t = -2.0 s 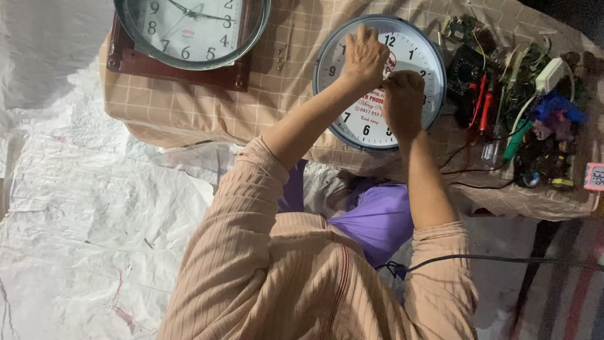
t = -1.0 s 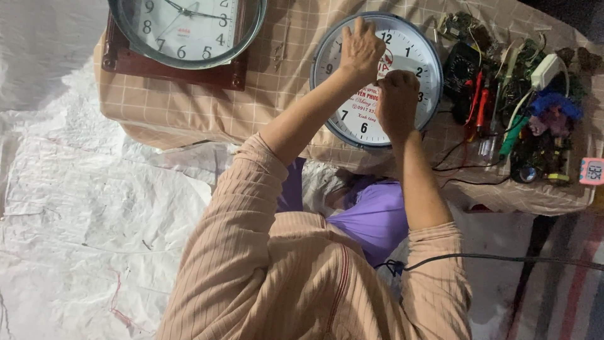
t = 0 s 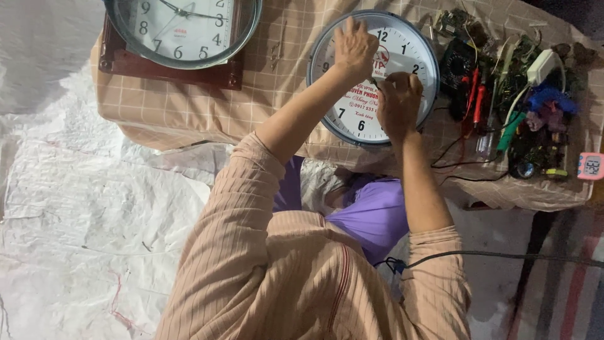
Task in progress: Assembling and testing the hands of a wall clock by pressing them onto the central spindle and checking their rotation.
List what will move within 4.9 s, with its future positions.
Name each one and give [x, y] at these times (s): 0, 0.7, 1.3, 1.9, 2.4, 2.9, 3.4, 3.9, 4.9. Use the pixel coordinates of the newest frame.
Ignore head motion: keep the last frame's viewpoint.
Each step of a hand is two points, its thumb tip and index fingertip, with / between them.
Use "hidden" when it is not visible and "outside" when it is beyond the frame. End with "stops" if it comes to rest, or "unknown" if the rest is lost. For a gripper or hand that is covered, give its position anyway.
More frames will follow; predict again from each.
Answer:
black minute hand: [368, 89] [362, 96] [358, 93] [354, 75] [356, 71] stops
left hand: [364, 61]/[366, 52] [342, 70]/[341, 65] [318, 91]/[314, 78] [323, 93]/[316, 78] [321, 93]/[313, 78] [320, 94]/[313, 79] [322, 94]/[313, 79] [323, 93]/[315, 78] [356, 103]/[349, 79]
right hand: [382, 90]/[377, 83] [380, 76]/[378, 74] [376, 81]/[374, 82] [373, 85]/[374, 85] [373, 85]/[374, 86] [372, 82]/[373, 79] stops

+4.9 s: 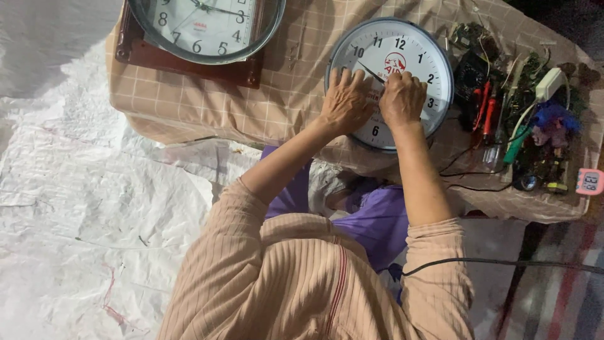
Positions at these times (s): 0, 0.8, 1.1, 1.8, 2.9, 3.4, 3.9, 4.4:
left hand: [371, 105]/[366, 80] [371, 103]/[369, 73] [361, 68]/[366, 58] [368, 50]/[369, 50] [369, 86]/[368, 83] stops

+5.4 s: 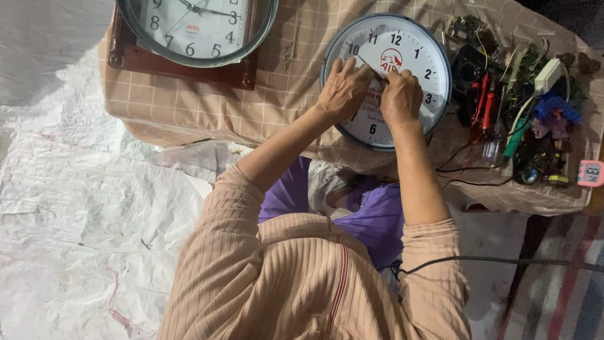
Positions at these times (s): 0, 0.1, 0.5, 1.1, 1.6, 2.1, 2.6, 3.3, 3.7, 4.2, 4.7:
black minute hand: [371, 69] [372, 68] [374, 65] [376, 65] [381, 63] [385, 65] [384, 63] [386, 63] [386, 63] [389, 62] [391, 62]

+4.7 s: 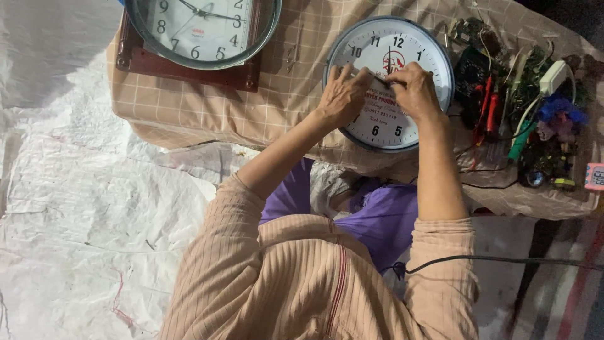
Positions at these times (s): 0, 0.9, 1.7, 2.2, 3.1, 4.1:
black minute hand: [389, 64] [393, 79] [393, 73] [393, 73] [393, 73] [376, 78]
left hand: [364, 89]/[369, 82] [368, 87]/[366, 73] [339, 107]/[334, 98] [330, 111]/[323, 88] [325, 95]/[311, 66] [336, 96]/[339, 72]
right hand: [392, 82]/[386, 80] [390, 85]/[386, 84] [394, 116]/[397, 106] [405, 122]/[414, 113] [391, 99]/[391, 91] [372, 83]/[372, 81]

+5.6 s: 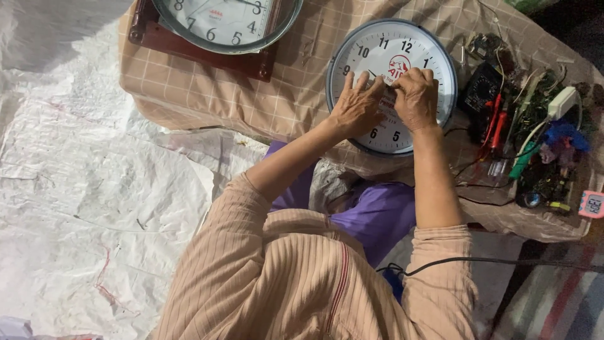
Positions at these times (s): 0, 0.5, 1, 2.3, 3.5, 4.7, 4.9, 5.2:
black minute hand: [395, 86] [399, 86] [397, 87] [409, 80] [397, 87] stops
left hand: [380, 115]/[377, 86] [381, 115]/[378, 87] [380, 116]/[378, 93] [374, 131]/[366, 105] [346, 114]/[326, 74] stops
right hand: [395, 90]/[392, 87] [397, 90]/[396, 82] [399, 90]/[394, 83] [405, 129]/[409, 121] [395, 90]/[395, 86] [394, 89]/[396, 86] [394, 89]/[395, 87] [400, 88]/[400, 85]

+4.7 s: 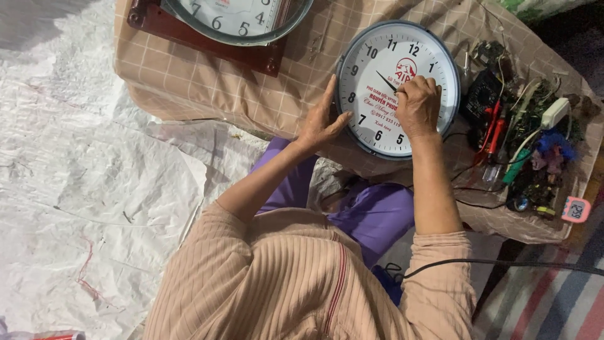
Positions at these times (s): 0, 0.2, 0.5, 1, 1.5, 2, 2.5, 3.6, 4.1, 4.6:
black minute hand: [398, 91] [398, 91] [403, 92] [401, 91] [401, 91] [399, 91] [401, 92] [399, 90] [399, 91] [404, 103]
right hand: [397, 93]/[400, 91] [397, 93]/[399, 92] [403, 93]/[404, 90] [398, 96]/[401, 93] [401, 92]/[402, 90] [400, 92]/[402, 91] [403, 90]/[404, 89] [400, 92]/[404, 91] [401, 92]/[405, 90] [403, 111]/[408, 106]

